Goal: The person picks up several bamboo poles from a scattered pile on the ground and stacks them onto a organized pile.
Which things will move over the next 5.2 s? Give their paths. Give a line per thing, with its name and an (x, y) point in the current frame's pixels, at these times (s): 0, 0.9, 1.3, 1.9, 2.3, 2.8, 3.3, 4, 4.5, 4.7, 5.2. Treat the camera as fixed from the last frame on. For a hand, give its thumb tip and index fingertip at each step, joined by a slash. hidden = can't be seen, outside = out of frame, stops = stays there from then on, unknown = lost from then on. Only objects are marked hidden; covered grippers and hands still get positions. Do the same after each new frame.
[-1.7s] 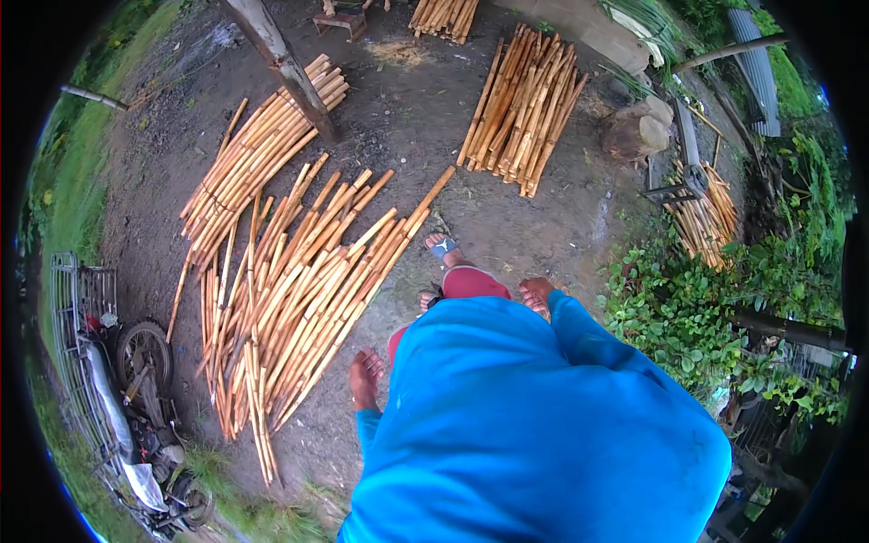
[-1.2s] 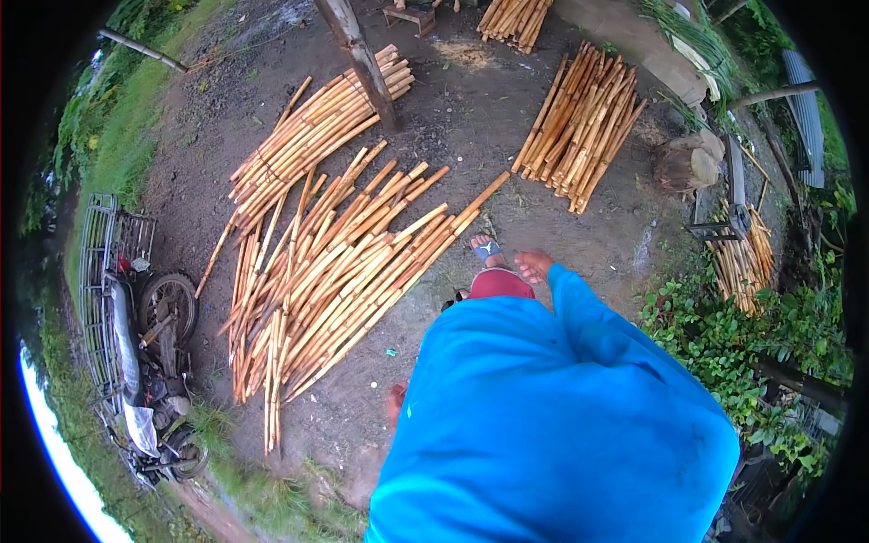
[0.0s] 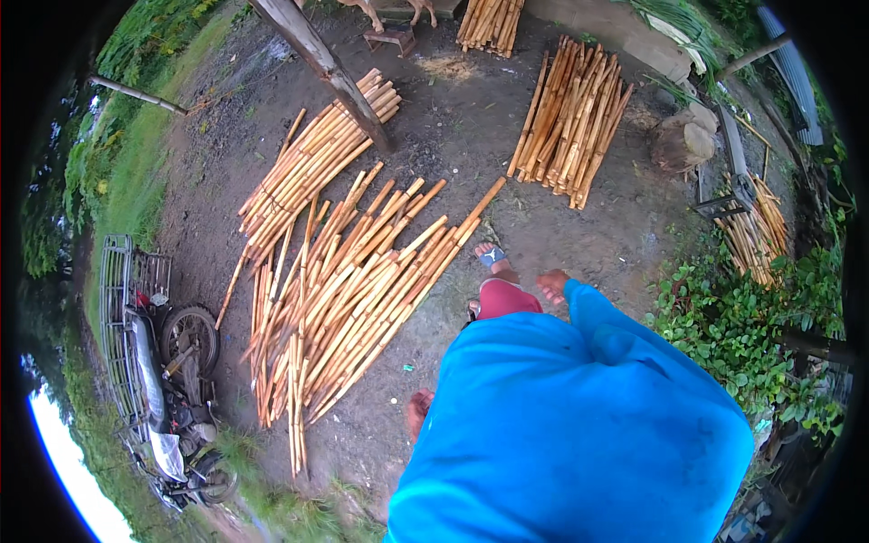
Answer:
left hand: (413, 396)/(423, 390) (448, 396)/(457, 390) (453, 370)/(461, 369) (474, 356)/(479, 357) (476, 349)/(480, 350) (484, 379)/(489, 376) (497, 381)/(505, 373) (497, 382)/(503, 375) (495, 387)/(504, 383) (459, 358)/(468, 356) (446, 325)/(454, 329)
right hand: (533, 282)/(538, 287) (557, 255)/(557, 266) (581, 263)/(585, 271) (584, 246)/(583, 256) (586, 249)/(587, 260) (579, 226)/(579, 235) (578, 233)/(582, 242) (570, 224)/(574, 231) (567, 213)/(571, 220) (573, 217)/(579, 223) (509, 212)/(519, 216)

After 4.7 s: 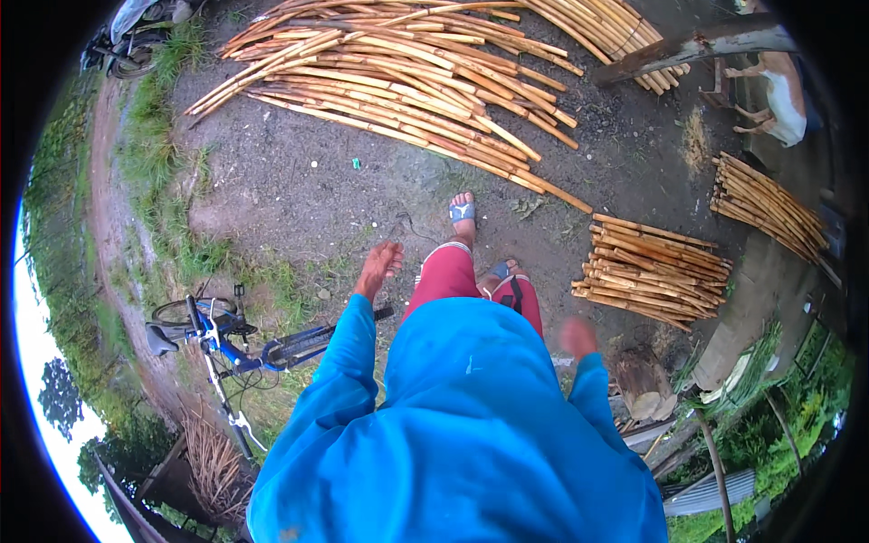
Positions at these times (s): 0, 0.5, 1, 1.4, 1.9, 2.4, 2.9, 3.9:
bunch of bamboo poles: (414, 128) (414, 128) (414, 128) (441, 149) (443, 150) (440, 153) (435, 157) (461, 159)
left hand: (395, 245)/(401, 249) (423, 204)/(421, 212) (415, 162)/(414, 167) (400, 138)/(405, 144) (438, 144)/(429, 159) (432, 157)/(433, 159) (448, 177)/(449, 181) (492, 180)/(501, 191)
right hand: (572, 317)/(566, 321) (564, 240)/(560, 249) (555, 211)/(558, 214) (555, 202)/(562, 193) (557, 203)/(562, 195) (552, 208)/(555, 200) (515, 189)/(520, 184) (567, 184)/(568, 192)

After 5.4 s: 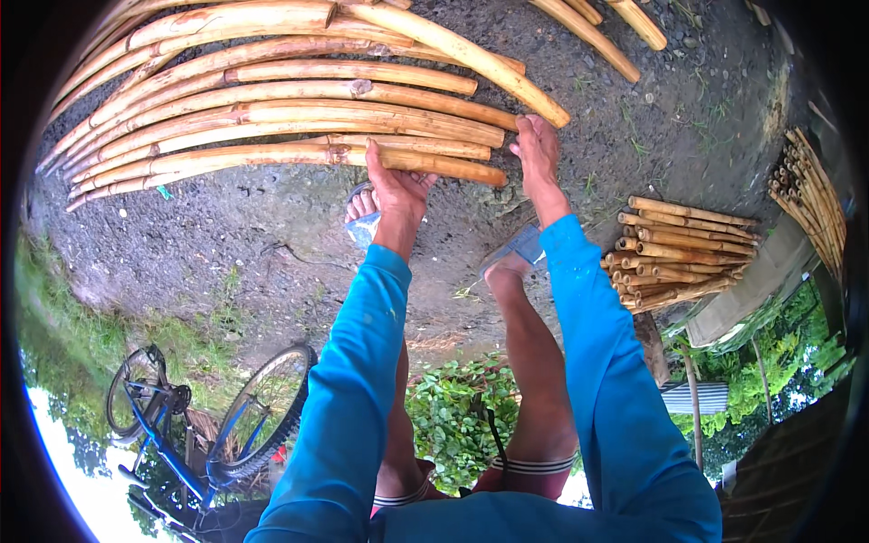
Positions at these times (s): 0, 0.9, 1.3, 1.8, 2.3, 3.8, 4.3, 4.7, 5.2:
bunch of bamboo poles: (299, 133) (267, 131) (231, 132) (254, 134) (250, 136) (338, 298) (344, 314) (344, 325) (350, 437)
left hand: (366, 143)/(404, 139) (355, 146)/(378, 142) (346, 146)/(379, 139) (338, 144)/(380, 132) (329, 150)/(376, 131) (518, 443)/(559, 419) (391, 375)/(460, 349) (416, 374)/(483, 381) (431, 475)/(495, 488)
right hand: (515, 118)/(524, 116) (475, 136)/(489, 111) (416, 93)/(428, 72) (420, 139)/(437, 109) (380, 129)/(389, 98) (562, 508)/(572, 437) (548, 490)/(582, 448) (539, 507)/(589, 485) (506, 532)/(554, 510)

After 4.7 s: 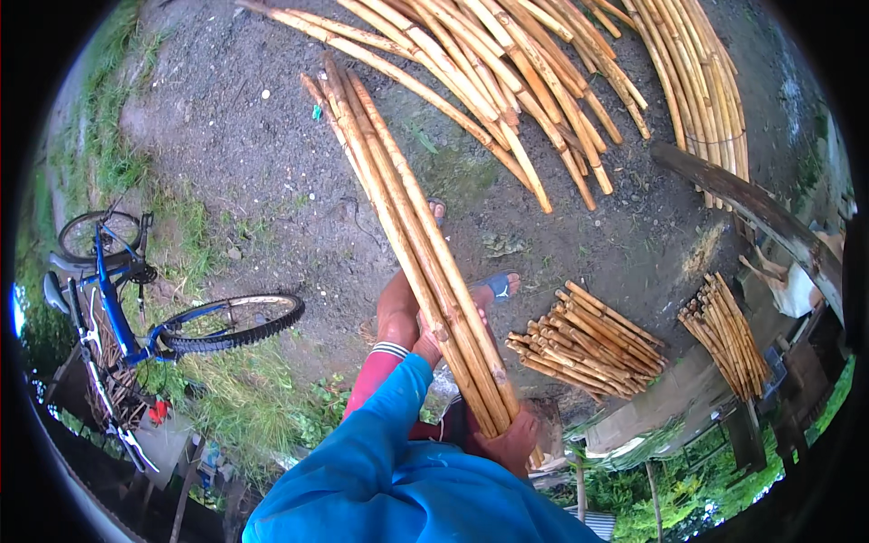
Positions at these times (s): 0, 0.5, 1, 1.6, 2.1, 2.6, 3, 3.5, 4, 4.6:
bunch of bamboo poles: (418, 244) (435, 269) (510, 360) (574, 392) (581, 397) (581, 377) (585, 364) (580, 366) (577, 367) (582, 375)
left hand: (435, 294)/(477, 303) (444, 333)/(476, 360) (478, 386)/(483, 405) (533, 395)/(518, 411) (592, 390)/(575, 396) (611, 383)/(601, 371) (571, 360)/(589, 345) (562, 361)/(581, 346) (559, 354)/(571, 347) (563, 362)/(571, 352)
right hand: (479, 433)/(522, 409) (442, 466)/(485, 450) (431, 488)/(458, 480) (451, 460)/(452, 465) (531, 384)/(517, 391) (564, 364)/(550, 364) (563, 343)/(552, 350) (553, 353)/(547, 345) (551, 357)/(547, 351) (556, 373)/(552, 368)

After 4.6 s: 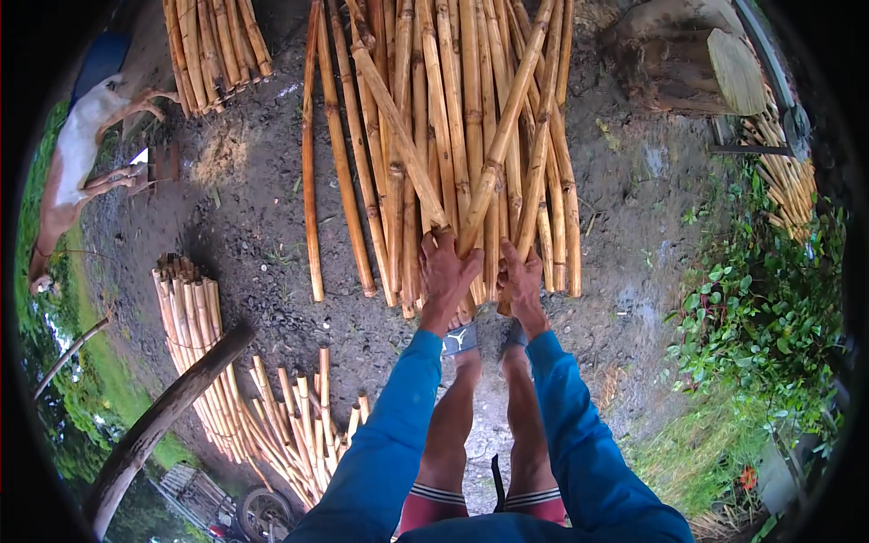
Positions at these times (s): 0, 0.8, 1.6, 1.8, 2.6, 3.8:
bunch of bamboo poles: (482, 143) (498, 175) (566, 150) (559, 145) (562, 157) (558, 149)
short bamboo pole: (401, 136) (408, 152) (371, 151) (348, 156) (404, 144) (400, 152)
left hand: (474, 252)/(452, 238) (459, 252)/(456, 252) (412, 260)/(412, 276) (394, 284)/(391, 300) (438, 264)/(432, 270) (421, 284)/(420, 302)
right hand: (506, 240)/(505, 249) (471, 261)/(485, 249) (542, 276)/(547, 267) (537, 278)/(541, 270) stops

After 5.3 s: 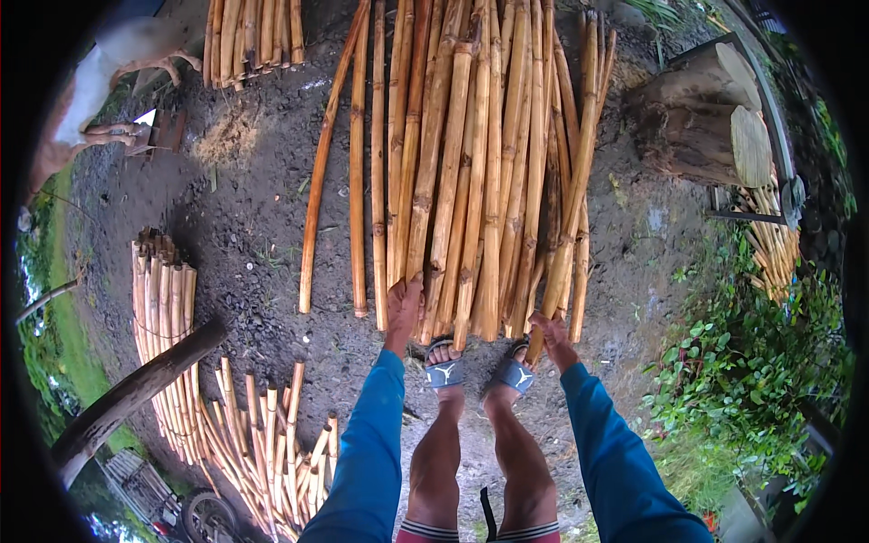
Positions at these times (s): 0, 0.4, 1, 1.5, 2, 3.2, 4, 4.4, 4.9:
bunch of bamboo poles: (576, 197) (566, 200) (570, 205) (550, 227) (493, 171) (451, 194) (467, 144) stops
short bamboo pole: (426, 170) (406, 179) (416, 177) (412, 221) stops
left hand: (419, 273)/(418, 289) (417, 283)/(410, 287) (416, 285)/(394, 291) (546, 267)/(548, 292) (490, 234)/(515, 269) (397, 428)/(409, 432) (353, 490)/(374, 488) (366, 538)/(387, 529) outside
right hand: (532, 319)/(535, 314) (527, 315)/(531, 312) (529, 313)/(535, 305) (492, 389)/(507, 380) (465, 373)/(489, 362) (437, 312)/(458, 314) (592, 437)/(594, 433) (578, 473)/(577, 466) (628, 455)/(624, 450)

